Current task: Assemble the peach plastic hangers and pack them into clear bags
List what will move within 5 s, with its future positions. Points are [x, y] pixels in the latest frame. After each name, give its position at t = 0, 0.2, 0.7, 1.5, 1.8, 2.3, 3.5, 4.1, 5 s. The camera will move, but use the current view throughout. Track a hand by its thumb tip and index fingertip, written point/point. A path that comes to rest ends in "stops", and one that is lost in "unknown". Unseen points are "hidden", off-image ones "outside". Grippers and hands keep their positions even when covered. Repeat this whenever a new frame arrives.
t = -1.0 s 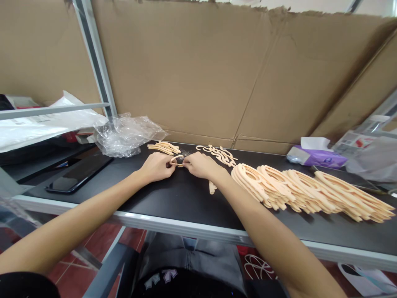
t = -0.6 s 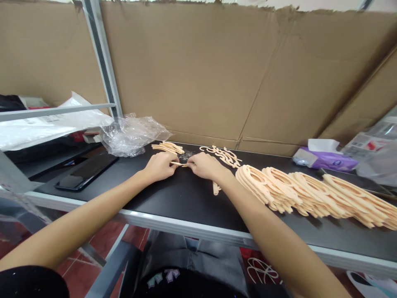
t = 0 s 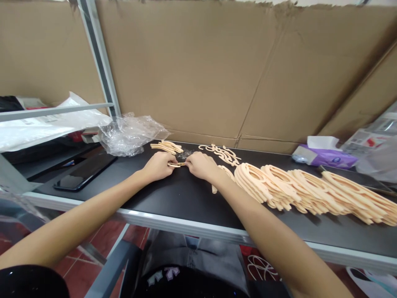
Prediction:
right hand: [189, 162]/[187, 167] [187, 162]/[187, 166] [188, 161]/[186, 163] [188, 163]/[186, 166] [188, 167]/[185, 169] [186, 165]/[183, 170] [182, 167]/[182, 170] [182, 166]/[181, 169] [188, 164]/[188, 167]

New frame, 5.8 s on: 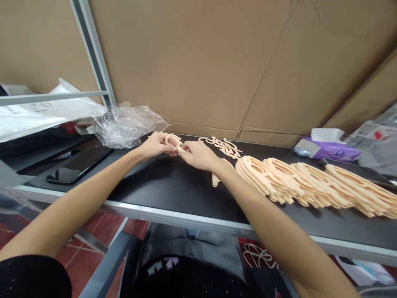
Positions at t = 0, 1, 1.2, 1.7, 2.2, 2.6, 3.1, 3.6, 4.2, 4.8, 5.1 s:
peach plastic hanger with hook: [177, 147] [177, 146] [179, 149] [179, 154] stops
left hand: [180, 152]/[179, 148] [179, 153]/[177, 153] [179, 155]/[179, 154] [178, 157]/[178, 158] [177, 159]/[178, 157] [178, 160]/[178, 160] [178, 161]/[177, 160] [177, 162]/[175, 162] [179, 160]/[177, 161] stops
right hand: [179, 150]/[181, 156] [187, 155]/[186, 155] [186, 155]/[187, 160] [187, 157]/[186, 159] [187, 157]/[187, 160] [186, 157]/[186, 160] [185, 157]/[182, 160] [185, 158]/[180, 161] [187, 158]/[181, 160] stops

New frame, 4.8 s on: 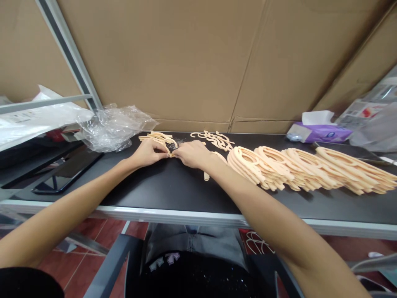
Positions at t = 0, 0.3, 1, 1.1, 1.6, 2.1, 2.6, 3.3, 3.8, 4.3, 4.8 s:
peach plastic hanger with hook: [171, 152] [171, 153] [170, 150] [169, 146] [154, 129] [160, 142] [156, 132] [154, 133] [170, 143] stops
left hand: [170, 155]/[170, 157] [170, 157]/[170, 157] [170, 154]/[168, 153] [168, 150]/[166, 148] [153, 128]/[152, 129] [161, 141]/[162, 142] [154, 130]/[150, 129] [156, 131]/[152, 131] [171, 147]/[167, 145] [173, 147]/[165, 142] [170, 147]/[169, 143]
right hand: [179, 154]/[178, 158] [180, 154]/[179, 158] [175, 153]/[177, 156] [175, 151]/[177, 152] [190, 141]/[187, 138] [192, 147]/[188, 140] [191, 145]/[189, 135] [165, 158]/[173, 160] [179, 152]/[178, 154] [175, 154]/[177, 153] [177, 144]/[175, 144]

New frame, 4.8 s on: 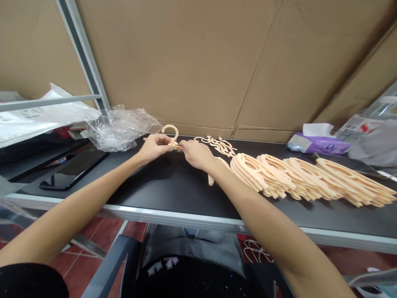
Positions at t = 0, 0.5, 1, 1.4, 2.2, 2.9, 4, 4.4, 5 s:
peach plastic hanger with hook: [173, 144] [174, 147] [173, 150] [173, 152] [172, 154] [173, 156] [174, 155] [174, 154] [171, 142]
left hand: [176, 150]/[174, 146] [175, 153]/[174, 148] [174, 156]/[172, 152] [173, 157]/[172, 153] [170, 162]/[171, 157] [170, 162]/[170, 160] [172, 159]/[173, 156] [173, 158]/[173, 156] [173, 146]/[170, 141]
right hand: [182, 147]/[180, 147] [182, 149]/[183, 153] [179, 152]/[182, 155] [180, 156]/[181, 157] [180, 154]/[179, 157] [179, 156]/[180, 160] [179, 157]/[179, 161] [179, 156]/[180, 160] [176, 149]/[176, 149]

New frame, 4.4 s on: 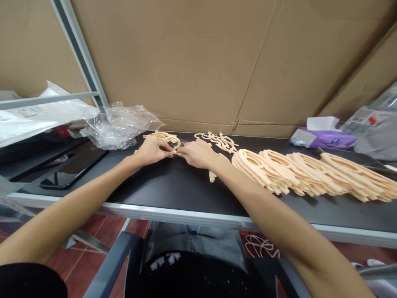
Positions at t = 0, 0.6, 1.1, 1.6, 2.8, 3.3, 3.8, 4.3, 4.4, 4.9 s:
peach plastic hanger with hook: [174, 151] [171, 139] [170, 146] [167, 148] [161, 155] [155, 156] [146, 149] stops
peach notched hanger end piece: hidden hidden hidden [210, 140] [195, 144] [192, 140] [190, 146] [190, 155] stops
left hand: [173, 155]/[173, 153] [173, 143]/[170, 138] [171, 148]/[169, 147] [166, 151]/[166, 151] [181, 155]/[186, 155] [183, 158]/[185, 158] [176, 154]/[178, 155] [175, 156]/[178, 157] stops
right hand: [179, 153]/[181, 157] [176, 146]/[177, 146] [208, 143]/[205, 143] [208, 147]/[206, 146] [198, 143]/[195, 145] [192, 142]/[189, 139] [187, 147]/[187, 150] [188, 152]/[189, 159] stops

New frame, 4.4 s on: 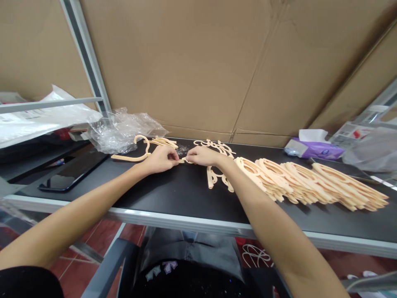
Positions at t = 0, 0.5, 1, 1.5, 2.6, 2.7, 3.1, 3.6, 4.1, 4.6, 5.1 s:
peach plastic hanger with hook: [148, 154] [148, 155] [146, 156] [146, 155] [149, 158] [149, 158] [148, 161] [149, 163] stops
second peach notched hanger end piece: hidden hidden hidden hidden hidden hidden [208, 147] [204, 153] [191, 157] [187, 156] [171, 156]
left hand: [176, 162]/[178, 163] [177, 164]/[179, 164] [175, 164]/[178, 165] [174, 164]/[178, 165] [176, 162]/[178, 164] [176, 161]/[178, 163] [181, 163]/[186, 163] [182, 166]/[187, 164] [179, 156]/[181, 156] [174, 152]/[179, 153] [171, 159]/[174, 162]

